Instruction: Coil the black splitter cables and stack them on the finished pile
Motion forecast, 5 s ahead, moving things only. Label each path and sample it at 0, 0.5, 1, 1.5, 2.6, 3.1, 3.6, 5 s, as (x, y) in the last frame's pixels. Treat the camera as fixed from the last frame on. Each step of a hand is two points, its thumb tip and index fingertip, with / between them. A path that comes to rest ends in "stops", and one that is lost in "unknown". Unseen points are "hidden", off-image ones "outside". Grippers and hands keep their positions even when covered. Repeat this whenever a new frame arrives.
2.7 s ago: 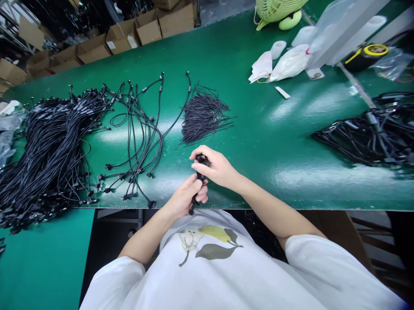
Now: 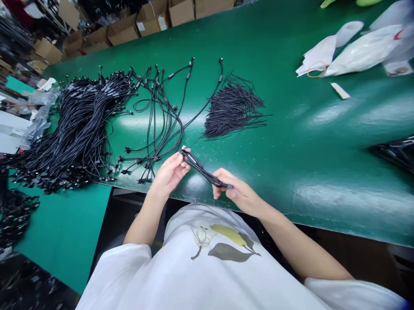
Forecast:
black splitter cable: (204, 172) (204, 177) (205, 173) (201, 181) (213, 170) (215, 172) (211, 168) hidden
left hand: (185, 155)/(187, 149) (195, 161)/(195, 152) (178, 154)/(182, 150) (183, 164)/(187, 155) (198, 154)/(209, 158) (205, 166)/(209, 160) (200, 160)/(202, 149) unknown
right hand: (227, 192)/(214, 194) (210, 213)/(211, 202) (215, 208)/(218, 199) (214, 225)/(215, 209) (213, 178)/(207, 171) (213, 180)/(210, 172) (214, 177)/(210, 164) (212, 170)/(218, 171)

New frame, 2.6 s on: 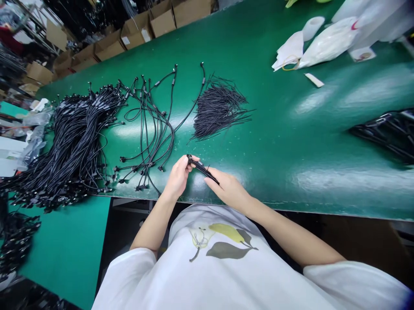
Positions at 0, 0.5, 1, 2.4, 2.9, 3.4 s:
black splitter cable: (204, 171) (206, 172) (203, 169) hidden outside hidden
left hand: (188, 156)/(199, 159) (195, 168)/(199, 161) (190, 162)/(192, 152) unknown
right hand: (205, 178)/(200, 172) (205, 180)/(202, 172) (206, 177)/(201, 165) (205, 171)/(212, 170) outside (374, 117)/(413, 93)

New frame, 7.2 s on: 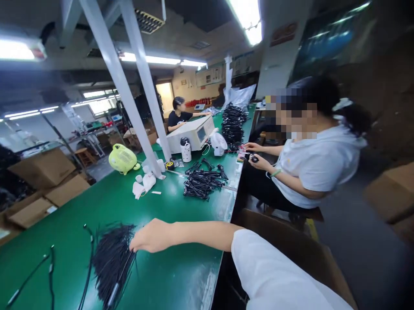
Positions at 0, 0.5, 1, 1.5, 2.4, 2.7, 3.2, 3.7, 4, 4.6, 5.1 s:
black splitter cable: (118, 284) (113, 306) outside outside outside outside outside outside outside outside outside

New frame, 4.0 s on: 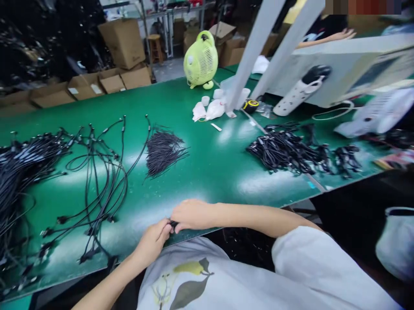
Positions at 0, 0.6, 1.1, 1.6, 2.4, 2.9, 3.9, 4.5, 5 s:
black splitter cable: (172, 225) (153, 205) (148, 209) (155, 207) (154, 196) (154, 194) hidden (163, 194) (161, 201)
black twist tie: hidden hidden hidden (185, 156) (167, 179) (161, 199) hidden hidden hidden
left hand: (169, 221)/(167, 232) (153, 205)/(158, 212) (148, 209)/(153, 216) (154, 207)/(160, 213) (154, 198)/(159, 189) (155, 197)/(159, 187) (173, 201)/(170, 189) (160, 203)/(168, 208) unknown
right hand: (174, 221)/(176, 215) (193, 150)/(192, 149) (183, 152)/(183, 152) (191, 157)/(191, 158) (170, 178)/(168, 178) (163, 202)/(161, 202) (173, 207)/(175, 203) (162, 194)/(169, 199) (161, 212)/(166, 213)

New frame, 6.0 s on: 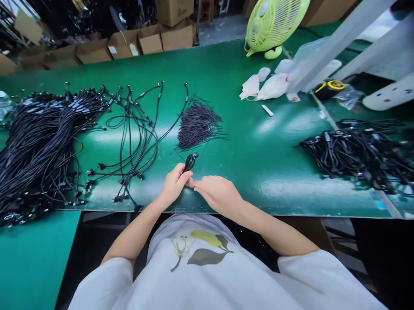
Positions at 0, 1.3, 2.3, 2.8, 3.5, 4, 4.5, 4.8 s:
black splitter cable: (188, 169) (197, 172) (205, 190) (216, 167) (277, 151) hidden hidden hidden
black splitter cable: hidden hidden hidden hidden hidden (148, 151) (128, 141) (146, 164)
left hand: (191, 172)/(192, 176) (188, 170)/(191, 152) (188, 171)/(200, 159) (201, 196)/(203, 200) (146, 177)/(142, 167) (127, 172)/(130, 171) (78, 193)/(84, 198) (121, 179)/(129, 175)
right hand: (197, 188)/(193, 186) (196, 172)/(195, 187) (204, 177)/(199, 196) (218, 157)/(209, 165) (267, 152)/(267, 148) (177, 161)/(170, 150) (172, 86)/(180, 82) (183, 179)/(185, 179)

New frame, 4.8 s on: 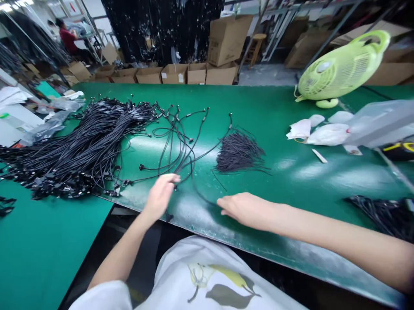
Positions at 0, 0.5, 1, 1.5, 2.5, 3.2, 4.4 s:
black splitter cable: (193, 177) (194, 164) (204, 170) (198, 165) (219, 189) (233, 210) (226, 219)
left hand: (172, 184)/(176, 183) (163, 168)/(171, 163) (180, 171)/(187, 171) (175, 169)/(179, 162) (212, 184)/(214, 197) (241, 227)/(240, 239) (241, 229)/(235, 227)
right hand: (225, 202)/(227, 204) (255, 180)/(246, 176) (264, 190)/(257, 184) (259, 188)/(253, 184) (236, 173)/(230, 188) (223, 191)/(226, 185) (233, 218)/(224, 208)

